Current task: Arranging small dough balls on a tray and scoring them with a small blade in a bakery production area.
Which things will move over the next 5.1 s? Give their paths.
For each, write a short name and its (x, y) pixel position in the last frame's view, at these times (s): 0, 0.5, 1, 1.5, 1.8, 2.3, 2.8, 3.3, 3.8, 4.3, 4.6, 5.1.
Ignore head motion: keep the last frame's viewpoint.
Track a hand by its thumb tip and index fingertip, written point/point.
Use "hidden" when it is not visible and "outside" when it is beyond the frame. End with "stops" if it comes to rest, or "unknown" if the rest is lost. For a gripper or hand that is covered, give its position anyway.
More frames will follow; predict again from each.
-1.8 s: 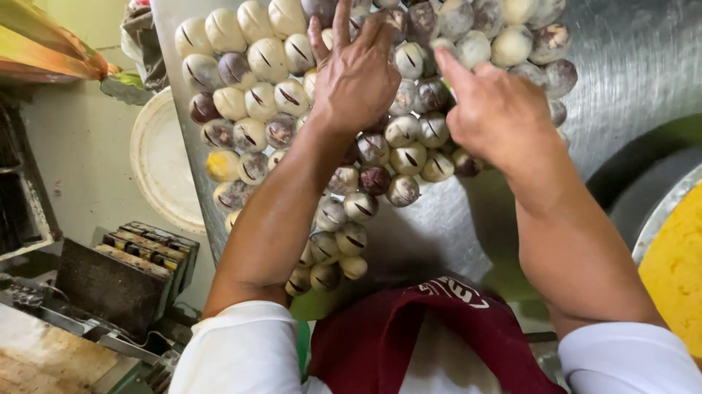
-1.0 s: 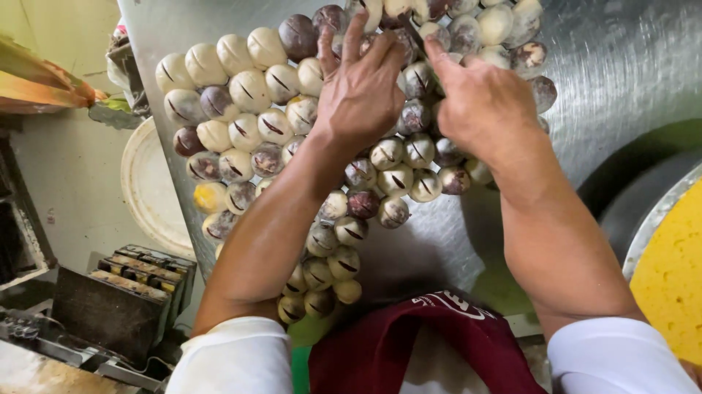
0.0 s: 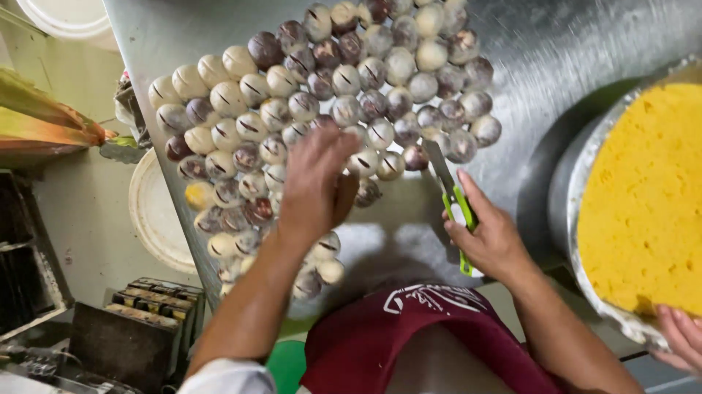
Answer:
green-handled utility knife: (452, 202) (477, 265) (467, 221) (456, 203) (426, 156) (418, 130) (433, 121) (422, 75) (455, 119) (456, 166) (468, 183) (454, 135)
left hand: (356, 174)/(362, 145) (434, 312)/(446, 295) (401, 230)/(405, 202) (410, 210)/(412, 169) (407, 182)/(406, 142) (403, 146)/(400, 107) (394, 105)/(396, 76) (377, 76)/(374, 42) (365, 72)/(369, 32) (425, 193)/(439, 159) (430, 187)/(433, 150) (424, 147)/(426, 110)
right hand: (452, 222)/(461, 170) (483, 297)/(482, 248) (474, 245)/(465, 200) (471, 238)/(455, 194) (448, 198)/(427, 151) (447, 174)/(424, 121) (450, 150)/(435, 98) (433, 109)/(419, 60) (459, 156)/(455, 99) (471, 215)/(465, 164) (481, 225)/(476, 173) (468, 178)/(459, 124)

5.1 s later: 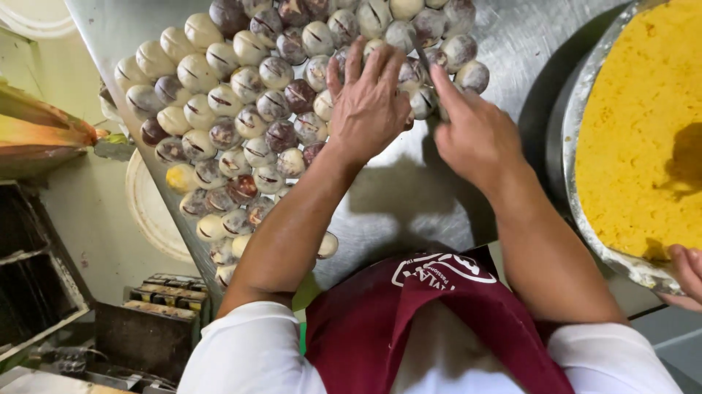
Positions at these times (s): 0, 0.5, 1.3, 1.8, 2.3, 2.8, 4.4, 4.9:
green-handled utility knife: (432, 79) (418, 15) outside (450, 78) (463, 128) (456, 99) outside (491, 121)
left hand: (403, 97)/(402, 56) (398, 47)/(402, 4) (367, 5)/outside (364, 20)/outside (419, 140)/(447, 106) (428, 100)/(433, 64) outside (442, 120)/(469, 88)
right hand: (451, 124)/(437, 66) (440, 72)/(430, 6) (423, 28)/outside (456, 118)/(457, 55) (473, 177)/(471, 123) (474, 149)/(463, 91) (455, 23)/outside (490, 164)/(500, 114)

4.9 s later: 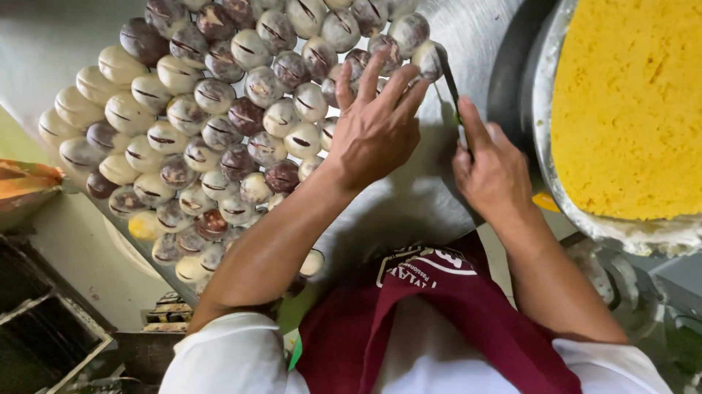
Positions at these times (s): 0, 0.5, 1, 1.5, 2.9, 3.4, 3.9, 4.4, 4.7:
green-handled utility knife: (457, 106) (444, 70) (438, 18) outside hidden (275, 333) (285, 332) (286, 309) (258, 311)
left hand: (404, 118)/(426, 79) (409, 89)/(409, 42) (406, 52)/outside (392, 12)/outside (387, 124)/(384, 103) (273, 354)/(264, 361) (247, 345)/(244, 346) (265, 344)/(259, 346) (236, 310)/(235, 312)
right hand: (464, 151)/(465, 99) (459, 118)/(452, 61) (459, 70)/outside (451, 17)/outside unknown

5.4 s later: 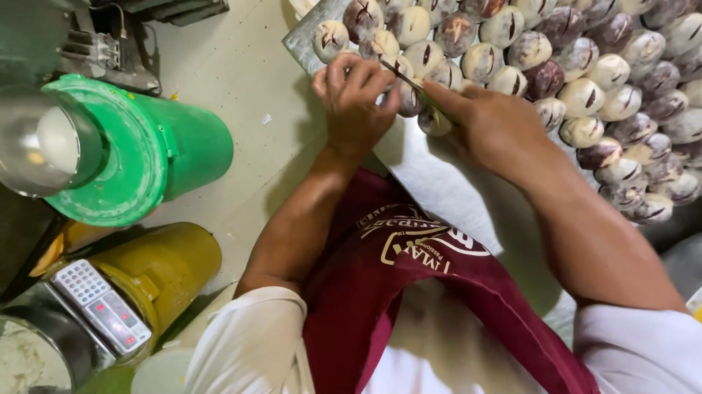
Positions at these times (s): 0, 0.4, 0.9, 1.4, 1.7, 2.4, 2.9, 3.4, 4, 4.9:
green-handled utility knife: (422, 93) (434, 100) (478, 128) (525, 111) (436, 27) (454, 51) (496, 86) (538, 111) (531, 65) (512, 33)
left hand: (395, 82)/(389, 78) (427, 109)/(419, 108) (432, 128)/(427, 123) (433, 138)/(434, 122) (386, 37)/(380, 27) (416, 24)/(406, 21) (433, 84)/(429, 69) (457, 124)/(453, 98) (454, 91)/(457, 65) (447, 60)/(438, 17)
right hand: (438, 139)/(427, 85) (452, 138)/(433, 92) (519, 156)/(477, 118) (559, 148)/(526, 96) (458, 74)/(441, 11) (489, 82)/(465, 40) (524, 118)/(497, 74) (571, 148)/(536, 97) (563, 114)/(543, 49) (538, 64)/(510, 24)

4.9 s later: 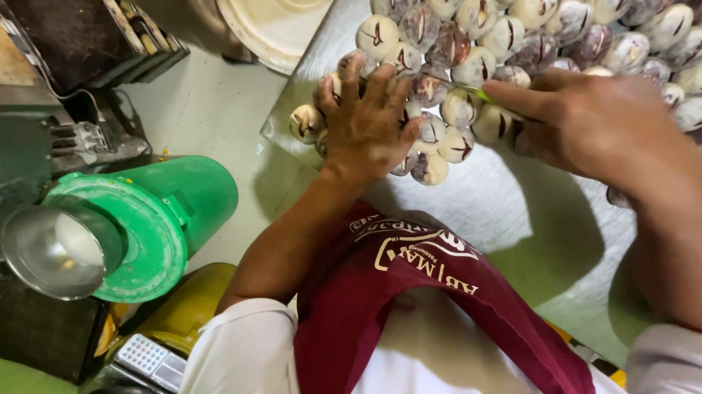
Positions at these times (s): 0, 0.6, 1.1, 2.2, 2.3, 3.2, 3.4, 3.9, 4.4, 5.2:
green-handled utility knife: (483, 94) (512, 121) (574, 146) (451, 35) (453, 41) (564, 94) (547, 94) (520, 22) outside (561, 49)
left hand: (424, 123)/(405, 80) (475, 169)/(467, 123) (495, 181)/(498, 137) (427, 73)/(407, 34) (437, 93)/(425, 46) (484, 129)/(473, 88) (505, 149)/(503, 100) (462, 63)/(442, 34) (439, 19)/outside (499, 87)/(494, 45)
right hand: (516, 122)/(479, 84) (563, 152)/(518, 113) (623, 176)/(579, 133) (481, 75)/(462, 24) (486, 80)/(460, 33) (600, 123)/(567, 87) (594, 127)/(561, 89) (551, 68)/(528, 9) (527, 42)/outside (603, 82)/(571, 42)

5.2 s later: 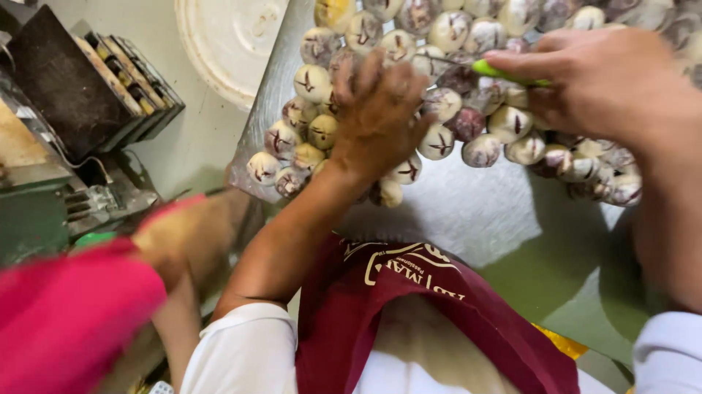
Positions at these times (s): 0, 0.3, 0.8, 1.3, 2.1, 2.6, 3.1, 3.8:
green-handled utility knife: (485, 68) (533, 65) (559, 68) outside (472, 22) (552, 25) outside outside
left hand: (434, 111)/(419, 75) (445, 114)/(432, 75) (455, 121)/(449, 82) (376, 24)/outside (438, 80)/(422, 35) (463, 84)/(450, 37) outside (443, 26)/outside
right hand: (530, 92)/(493, 60) (574, 96)/(533, 65) (600, 95)/(566, 50) (406, 6)/outside (513, 56)/(485, 17) (594, 45)/(557, 9) outside (538, 21)/outside

